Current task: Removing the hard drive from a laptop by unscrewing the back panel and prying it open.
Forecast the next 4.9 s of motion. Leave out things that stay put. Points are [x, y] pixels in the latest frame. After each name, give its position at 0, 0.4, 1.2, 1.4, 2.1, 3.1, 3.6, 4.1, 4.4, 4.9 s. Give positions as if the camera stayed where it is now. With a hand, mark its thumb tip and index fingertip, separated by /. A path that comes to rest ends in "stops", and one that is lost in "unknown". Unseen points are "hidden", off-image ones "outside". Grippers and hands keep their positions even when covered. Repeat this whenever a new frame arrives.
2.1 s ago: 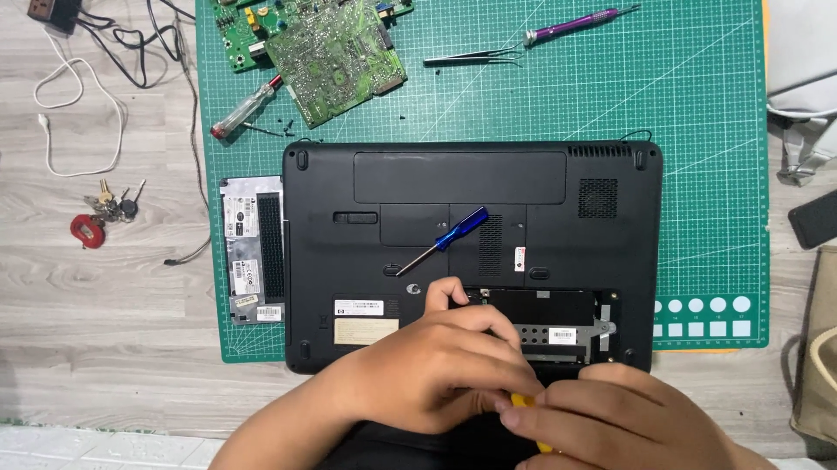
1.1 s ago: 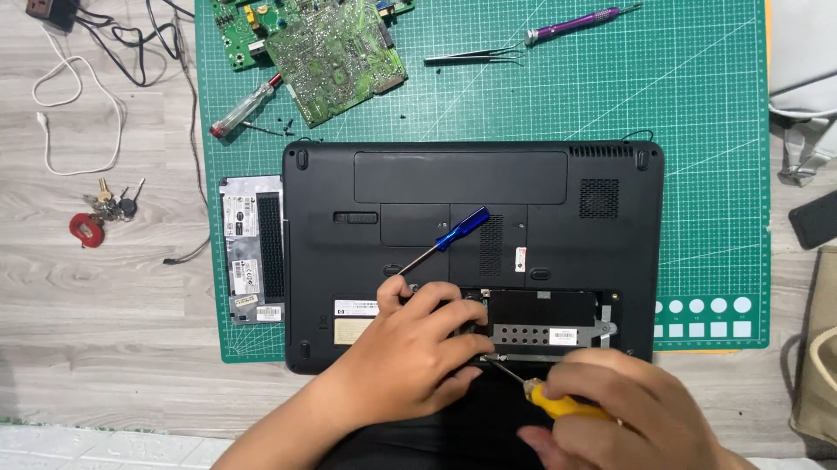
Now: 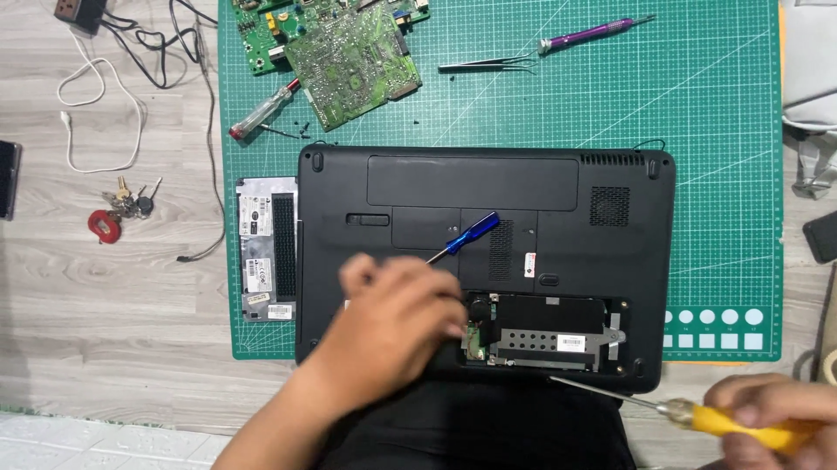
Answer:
yellow-handled screwdriver: [700, 418] [684, 382] [712, 380] [704, 375] [769, 393] [750, 383] [753, 382] [741, 391] [751, 395] [745, 397]
left hand: [455, 318]/[457, 319] [402, 246]/[401, 245] [406, 256]/[404, 257] [403, 255]/[408, 255] [399, 249]/[403, 235] [451, 370]/[462, 368] unknown
right hand: [727, 425]/[745, 408] [722, 386]/[730, 361] [746, 364]/[719, 382] [735, 370]/[740, 360] outside/[806, 371] [799, 413]/[822, 372] [811, 415]/[813, 367] [790, 425]/[820, 398] [777, 409]/[825, 401] [755, 416]/[821, 407]

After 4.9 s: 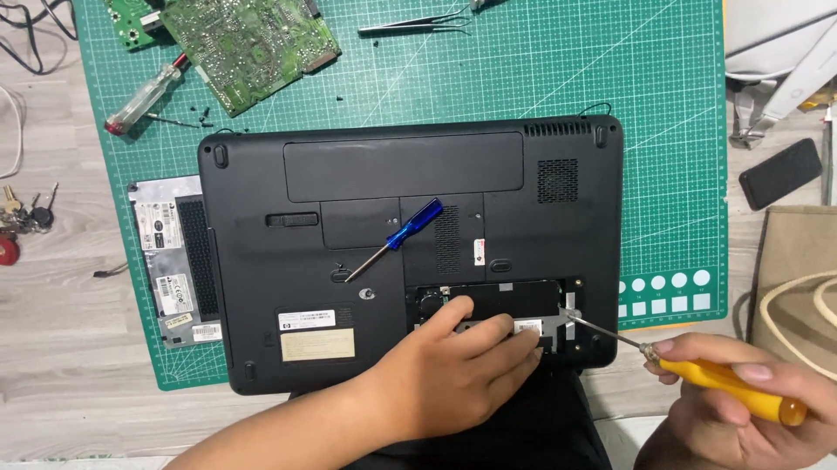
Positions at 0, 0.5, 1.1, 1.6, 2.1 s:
yellow-handled screwdriver: [691, 369] [665, 369] [653, 363] [670, 381] [635, 393]
left hand: [507, 372]/[534, 353] [509, 369]/[533, 352] [546, 357]/[582, 319] [633, 388]/[672, 384] [608, 357]/[647, 394]
right hand: [700, 386]/[762, 377] [697, 406]/[688, 391] [729, 435]/[741, 461] [689, 425]/[741, 412] [676, 456]/[639, 421]

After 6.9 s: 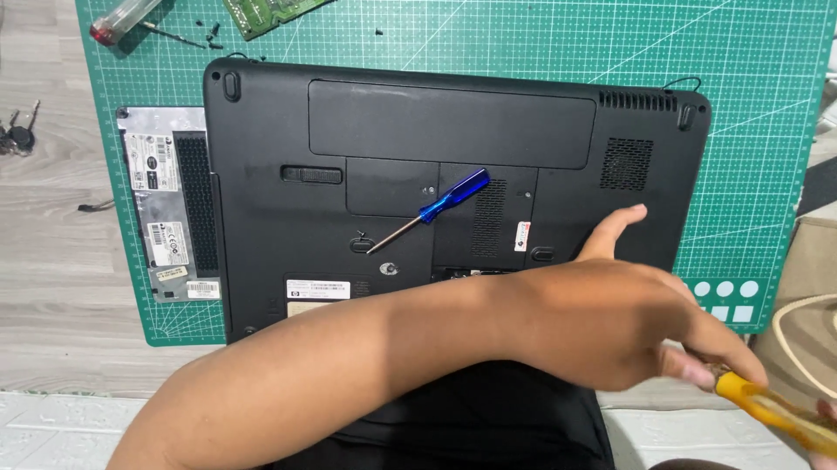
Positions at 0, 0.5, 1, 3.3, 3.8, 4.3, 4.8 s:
yellow-handled screwdriver: [743, 390] [728, 399] [719, 404] [827, 285] outside [816, 205] [832, 223]
left hand: [690, 392]/[760, 391] [691, 415]/[749, 389] [681, 407]/[727, 395] [638, 315]/[632, 318] [673, 321]/[677, 306] [373, 235]/[372, 226] [368, 225]/[370, 215]

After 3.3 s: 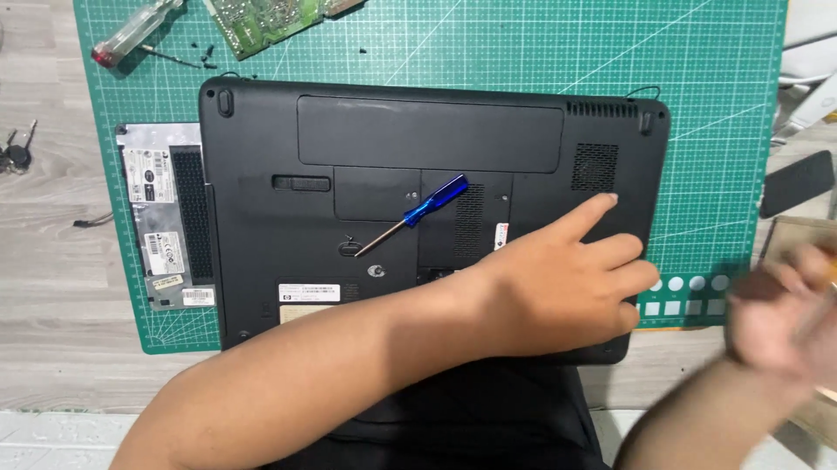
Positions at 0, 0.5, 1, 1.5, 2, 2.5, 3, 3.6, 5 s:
yellow-handled screwdriver: [785, 277] [786, 199] [763, 203] [779, 218] [588, 344] [495, 324] [496, 325] [510, 325] outside
hard drive in metal caddy: hidden hidden [514, 305] [514, 305] [514, 305] [514, 305] [498, 314] [500, 315] [589, 418]
left hand: [606, 307]/[601, 309] [633, 307]/[636, 294] [355, 235]/[354, 228] [352, 229]/[354, 220] [332, 191]/[337, 185] [335, 190]/[338, 182] [338, 190]/[340, 182] [339, 188]/[342, 182] [503, 409]/[539, 357]
right hand: outside [831, 184]/[830, 169] [812, 176]/[813, 161] [826, 183]/[810, 143] [550, 368]/[535, 321] [480, 349]/[464, 283] [486, 358]/[465, 282] [502, 371]/[472, 278] outside/[679, 416]

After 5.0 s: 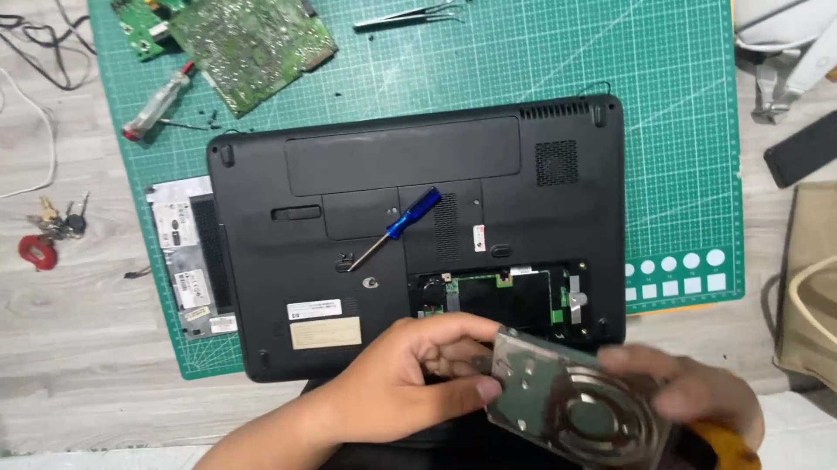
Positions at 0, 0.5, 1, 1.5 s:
yellow-handled screwdriver: [719, 444] [653, 381] [736, 357] [738, 354]
hard drive in metal caddy: [575, 402] [540, 350] [511, 182] [360, 134]
left hand: [486, 397]/[516, 347] [466, 365]/[481, 324] [443, 204]/[451, 165] [294, 159]/[298, 119]
right hand: outside/[656, 392] [570, 407]/[602, 305] [658, 343]/[727, 262] [757, 374]/[727, 312]

